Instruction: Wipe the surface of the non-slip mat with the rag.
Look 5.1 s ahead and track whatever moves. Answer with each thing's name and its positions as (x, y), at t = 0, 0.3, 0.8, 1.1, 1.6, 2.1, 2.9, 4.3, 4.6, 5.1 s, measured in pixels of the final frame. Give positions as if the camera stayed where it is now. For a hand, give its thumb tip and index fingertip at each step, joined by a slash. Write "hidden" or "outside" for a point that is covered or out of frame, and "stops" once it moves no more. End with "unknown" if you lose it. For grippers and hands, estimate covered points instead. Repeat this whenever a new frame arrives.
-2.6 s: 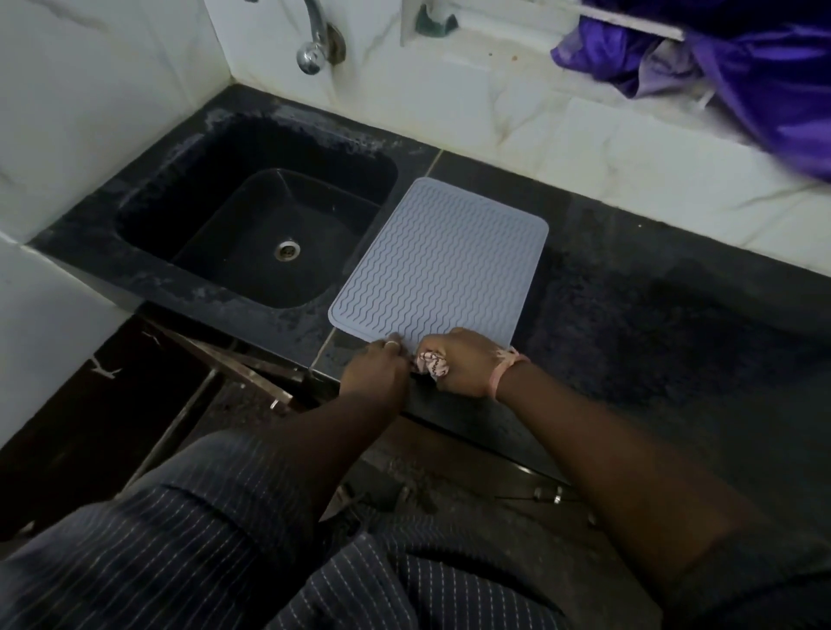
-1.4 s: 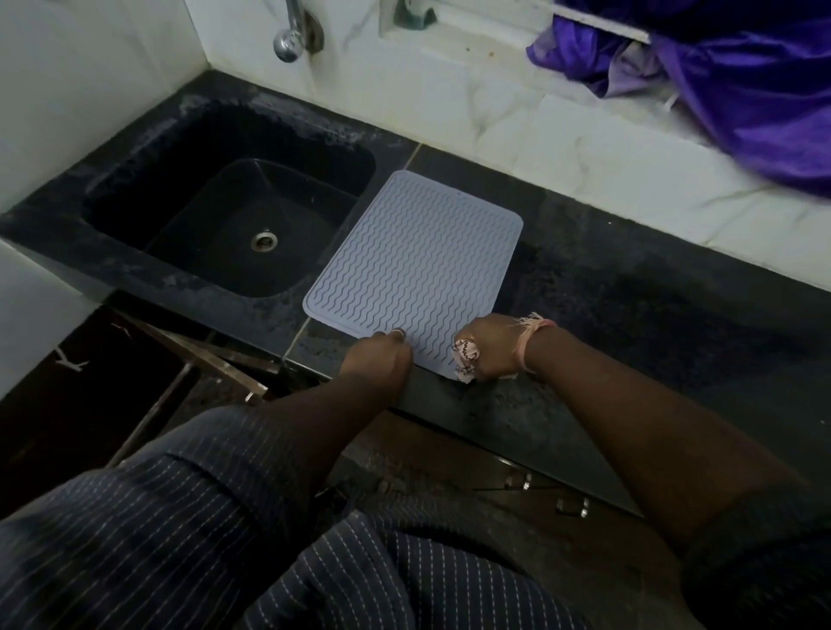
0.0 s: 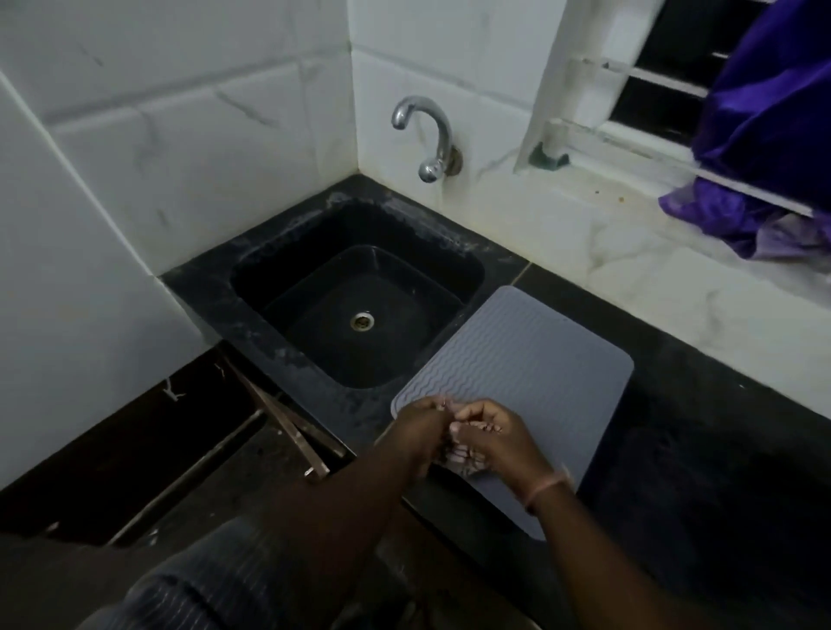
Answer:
pink checkered rag: (464, 446) (435, 413) (409, 395) (412, 405) (431, 408) (432, 415) (452, 386) (468, 335) (501, 330) (517, 314)
left hand: (464, 411)/(468, 414) (426, 398)/(446, 393) (387, 395)/(396, 398) (389, 394)/(396, 401) (388, 391)/(393, 399) (397, 382)/(398, 392) (419, 364)/(423, 370) (452, 332)/(454, 337) stops
right hand: (456, 429)/(459, 425) (420, 418)/(412, 386) (406, 405)/(402, 398) (407, 393)/(405, 399) (417, 383)/(416, 372) (413, 387)/(413, 381) (434, 357)/(435, 355) (463, 330)/(461, 327) (492, 303)/(491, 305) (513, 287)/(519, 287)

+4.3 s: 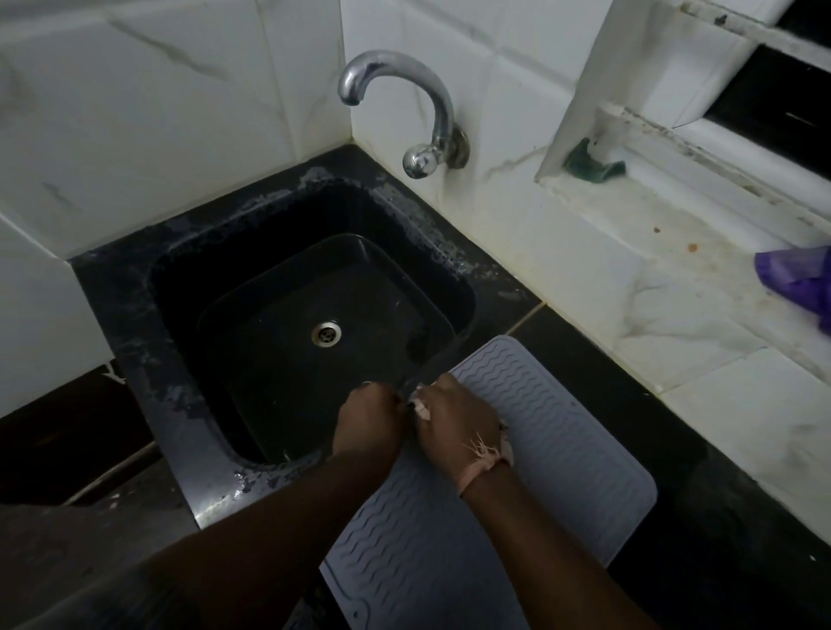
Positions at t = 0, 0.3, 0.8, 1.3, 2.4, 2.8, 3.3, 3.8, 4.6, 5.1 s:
pink checkered rag: (422, 410) (473, 404) (505, 379) (504, 382) (510, 502) (449, 561) (581, 472) (430, 621) (548, 523) (390, 616)
left hand: (401, 401)/(403, 409) (400, 403)/(404, 410) (402, 401)/(406, 408) (435, 466)/(434, 414) (417, 595)/(443, 457) (417, 629)/(438, 469) (413, 627)/(434, 471) (415, 618)/(431, 471) outside/(416, 509) (389, 598)/(385, 478)
right hand: (415, 404)/(416, 395) (469, 366)/(468, 364) (505, 342)/(516, 342) (492, 391)/(516, 361) (504, 513)/(515, 471) (448, 590)/(442, 549) (599, 476)/(609, 448) (433, 629)/(450, 620) (539, 507)/(585, 495) outside/(392, 570)

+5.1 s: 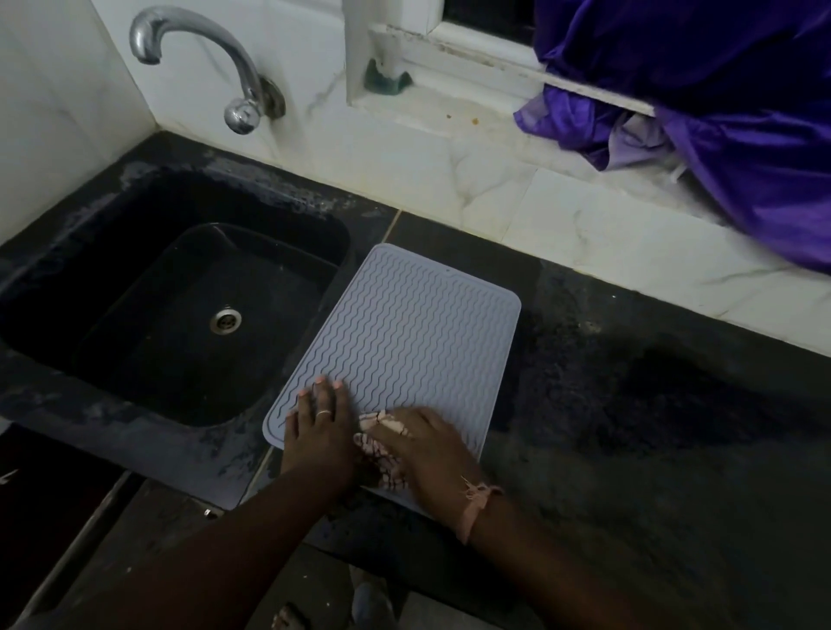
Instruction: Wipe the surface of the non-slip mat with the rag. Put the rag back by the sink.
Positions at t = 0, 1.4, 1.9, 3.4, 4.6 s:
pink checkered rag: (380, 448) (371, 270) (261, 219) outside (79, 151)
left hand: (377, 454)/(334, 376) (345, 379)/(286, 343) (224, 183)/(253, 186) (64, 182)/(91, 174) (73, 152)/(78, 92)
right hand: (383, 459)/(369, 424) (366, 273)/(374, 259) (312, 197)/(334, 189) (82, 239)/(190, 160) (95, 166)/(98, 125)

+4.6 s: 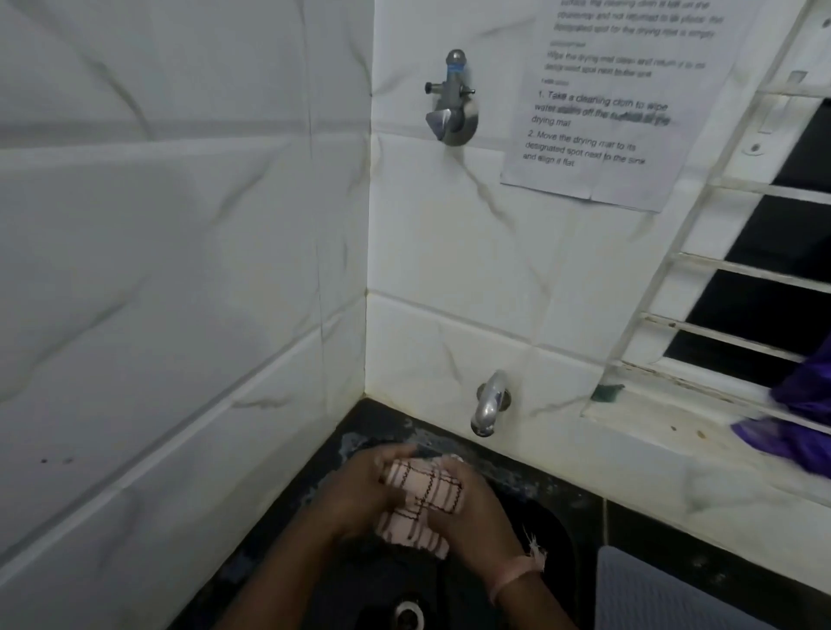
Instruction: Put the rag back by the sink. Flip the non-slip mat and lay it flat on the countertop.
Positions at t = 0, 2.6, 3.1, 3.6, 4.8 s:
gray ribbed non-slip mat: (662, 604) (662, 604) outside outside outside
pink checkered rag: (421, 504) (374, 418) stops

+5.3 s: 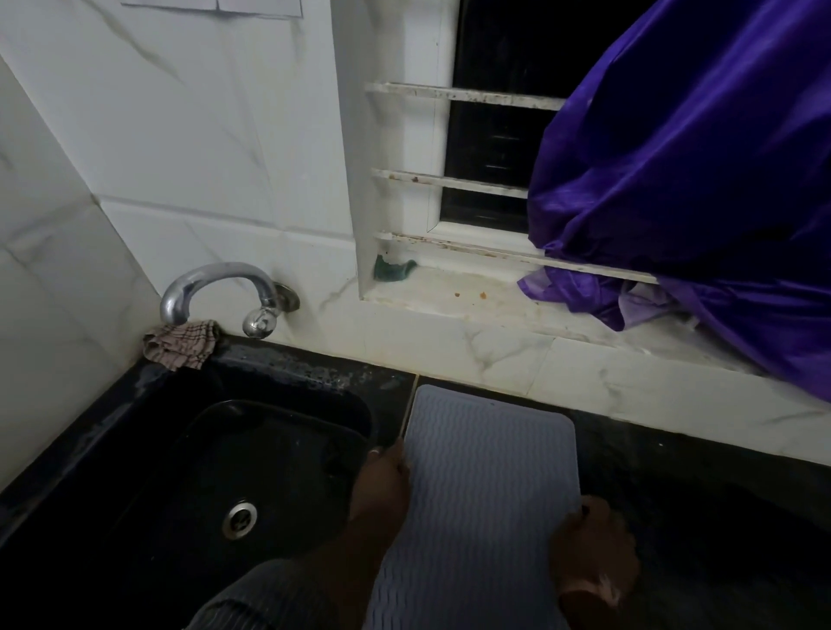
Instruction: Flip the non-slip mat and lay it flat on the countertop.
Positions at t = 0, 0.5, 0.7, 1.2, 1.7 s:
gray ribbed non-slip mat: (480, 504) (491, 487) stops
left hand: (405, 461)/(404, 446) (460, 465)/(442, 420) (460, 462)/(443, 424) (461, 457)/(443, 420) (461, 455)/(443, 415)
right hand: (576, 512)/(585, 511) (486, 464)/(516, 436) (488, 458)/(516, 432) stops

